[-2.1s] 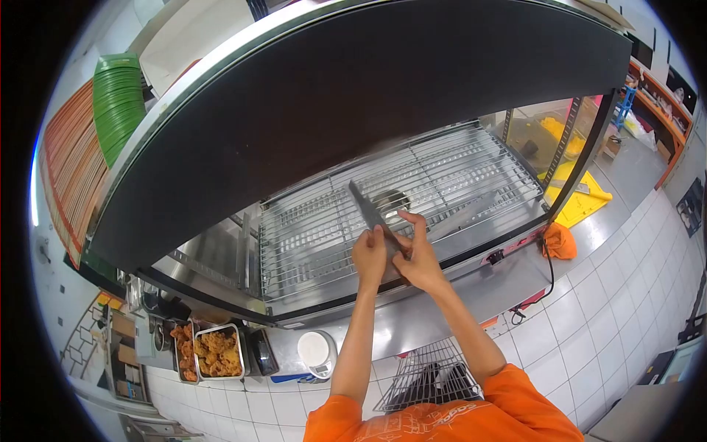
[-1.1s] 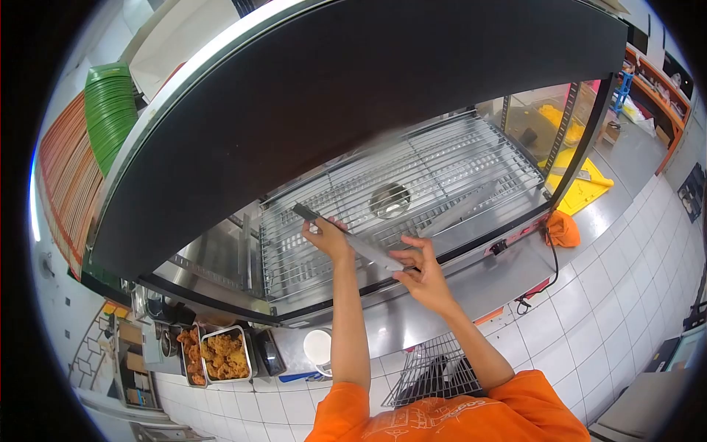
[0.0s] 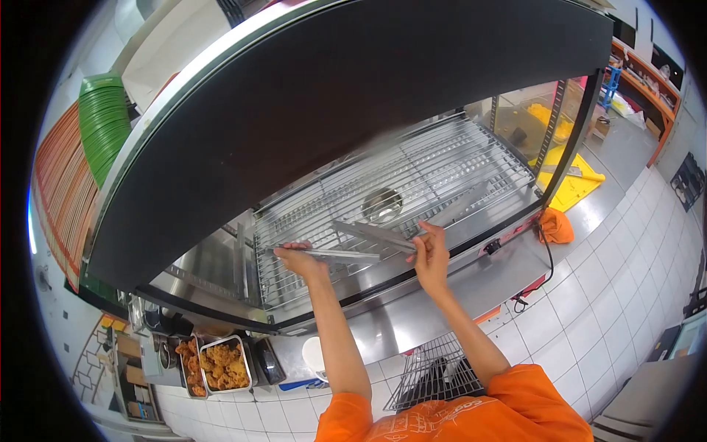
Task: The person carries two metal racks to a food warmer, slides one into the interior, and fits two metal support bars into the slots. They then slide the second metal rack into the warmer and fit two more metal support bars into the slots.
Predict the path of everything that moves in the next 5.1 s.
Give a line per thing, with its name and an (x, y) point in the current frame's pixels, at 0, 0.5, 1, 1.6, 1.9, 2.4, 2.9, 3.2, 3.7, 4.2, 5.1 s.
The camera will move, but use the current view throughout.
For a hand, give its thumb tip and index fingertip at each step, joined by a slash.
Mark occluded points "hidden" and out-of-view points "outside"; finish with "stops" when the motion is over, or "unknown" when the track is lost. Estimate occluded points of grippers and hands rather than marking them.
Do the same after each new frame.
metal support bar: (329, 255) (393, 220) (489, 143) (509, 131) stops
metal support bar: (378, 235) (400, 228) (373, 232) stops
left hand: (273, 252)/(290, 247) (344, 212)/(356, 206) (494, 147)/(491, 149) (517, 134)/(511, 134) (514, 134)/(507, 134) (520, 130)/(508, 126) (518, 131)/(497, 123) (518, 132)/(505, 128) (515, 133)/(512, 141) (481, 243)/(486, 246) (253, 271)/(249, 255)
right hand: (417, 240)/(421, 224) (442, 230)/(459, 212) (539, 261)/(560, 255) (493, 361)/(500, 361) (493, 359)/(501, 359) (490, 362)/(499, 361) (491, 361)/(499, 360) (490, 360)/(499, 359) (486, 360)/(498, 358) (497, 355)/(515, 343) (528, 214)/(535, 195)

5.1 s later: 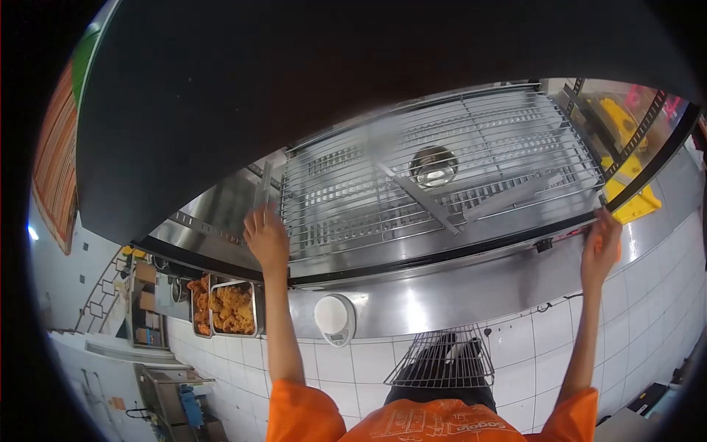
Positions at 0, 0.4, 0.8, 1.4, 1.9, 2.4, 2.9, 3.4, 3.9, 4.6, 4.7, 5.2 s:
left hand: (273, 221)/(270, 202) (264, 205)/(259, 185) (261, 197)/(259, 180) (260, 203)/(257, 187) (252, 200)/(253, 181) (251, 200)/(253, 181) (250, 201)/(251, 181) (255, 205)/(252, 197) (261, 198)/(252, 187) (262, 205)/(253, 185) (261, 205)/(252, 185) (268, 216)/(254, 193)
right hand: (596, 227)/(609, 208) (609, 149)/(596, 119) (602, 136)/(599, 108) (600, 129)/(594, 99) (604, 140)/(600, 112) (607, 134)/(601, 106) (604, 136)/(600, 108) (601, 133)/(598, 114) (609, 132)/(603, 109) (608, 139)/(599, 111) (608, 138)/(599, 110) (603, 150)/(598, 123)

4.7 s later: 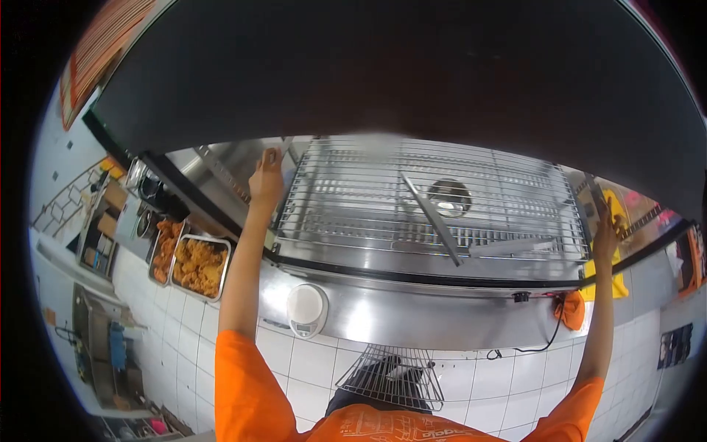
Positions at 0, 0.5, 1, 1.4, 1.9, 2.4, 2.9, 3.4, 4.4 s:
metal support bar: (432, 218) (432, 218) (431, 220) (398, 207) stops
metal support bar: (513, 246) (513, 246) (503, 240) (538, 237) (535, 247) stops
metal wire rack: (393, 376) (393, 376) (393, 376) (393, 376) (403, 375) (413, 368) (422, 380) (434, 377) (576, 434)
left hand: (279, 173)/(278, 150) (286, 186)/(282, 158) (436, 242)/(446, 235) (389, 245)/(403, 233) (375, 388)/(375, 384) (392, 384)/(388, 382) (411, 388)/(404, 385) (431, 390)/(424, 386) (583, 440)/outside
right hand: (603, 225)/(605, 200) (597, 233)/(602, 210) (520, 246)/(526, 220) (543, 286)/(553, 272) (445, 388)/(459, 381) (450, 377)/(462, 373) (462, 388)/(472, 386) (468, 406)/(466, 402) outside/(617, 432)

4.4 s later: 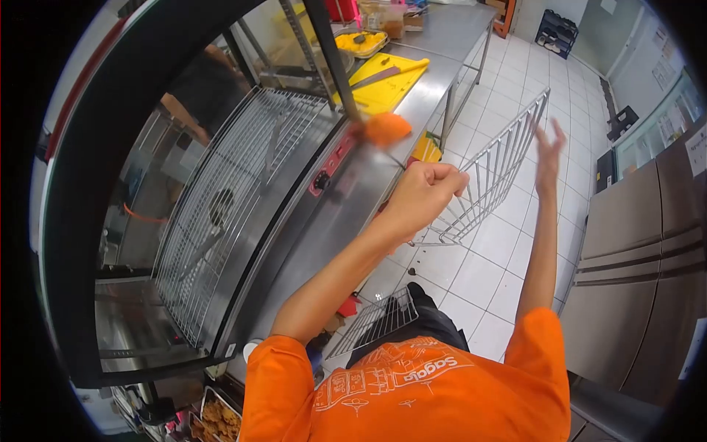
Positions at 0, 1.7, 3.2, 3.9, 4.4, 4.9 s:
metal wire rack: (493, 177) hidden (269, 216) (239, 198) (244, 209) (244, 202)

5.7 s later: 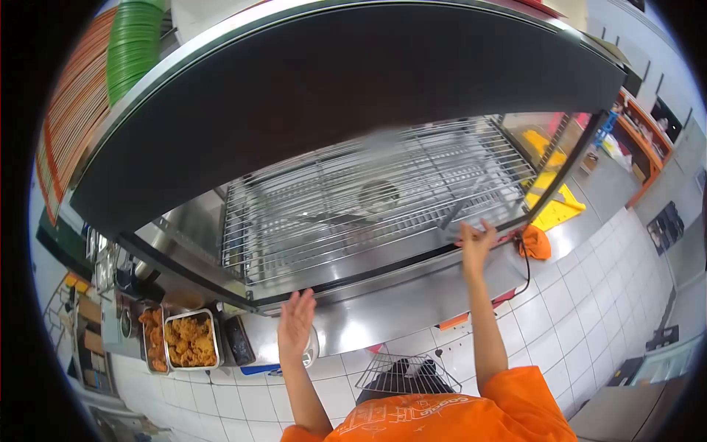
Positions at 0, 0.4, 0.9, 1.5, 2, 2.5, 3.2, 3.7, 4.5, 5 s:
metal support bar: (452, 215) (488, 230) (527, 218) (324, 173) (205, 204) (205, 202) (197, 206) stops
left hand: (280, 304)/(297, 292) (401, 314)/(408, 307) (538, 212)/(535, 215) (348, 138)/(338, 145) (211, 181)/(205, 191) (206, 184)/(203, 191) (197, 187)/(197, 192) stops
right hand: (462, 225)/(480, 220) (499, 263)/(513, 249) (568, 289)/(572, 276) (476, 315)/(478, 305) (418, 370)/(417, 367) (425, 367)/(425, 356) (394, 260)/(386, 252) (379, 252)/(368, 244) stops

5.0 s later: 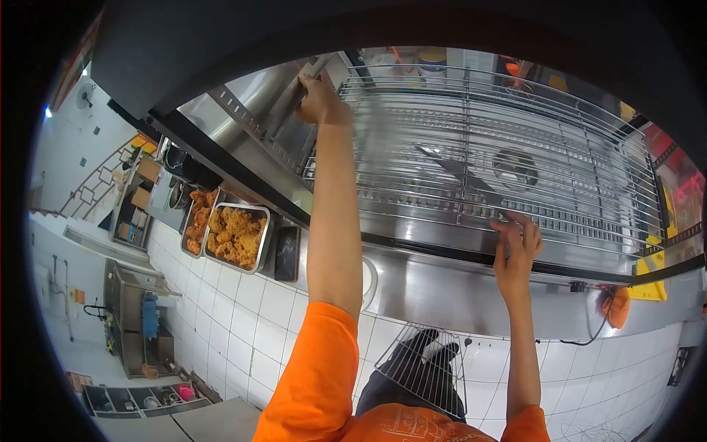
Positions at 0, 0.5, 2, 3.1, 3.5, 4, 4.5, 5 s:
metal support bar: (466, 179) (511, 212) (686, 201) (688, 195) (688, 194) (688, 194) hidden hidden
metal support bar: (291, 97) (298, 100) hidden hidden (305, 111) hidden hidden hidden
metal wire rack: (424, 367) (424, 367) (415, 357) (417, 357) (414, 352) (415, 356) (452, 428) hidden
left hand: (301, 72)/(300, 76) (315, 97)/(316, 78) (687, 183)/(686, 191) (688, 189)/(685, 198) (582, 351)/(568, 358) (386, 358)/(381, 367) outside unknown
right hand: (508, 240)/(499, 226) (534, 257)/(534, 251) (473, 394)/(492, 381) (466, 393)/(483, 381) (452, 385)/(460, 379) (441, 400)/(454, 392) outside unknown

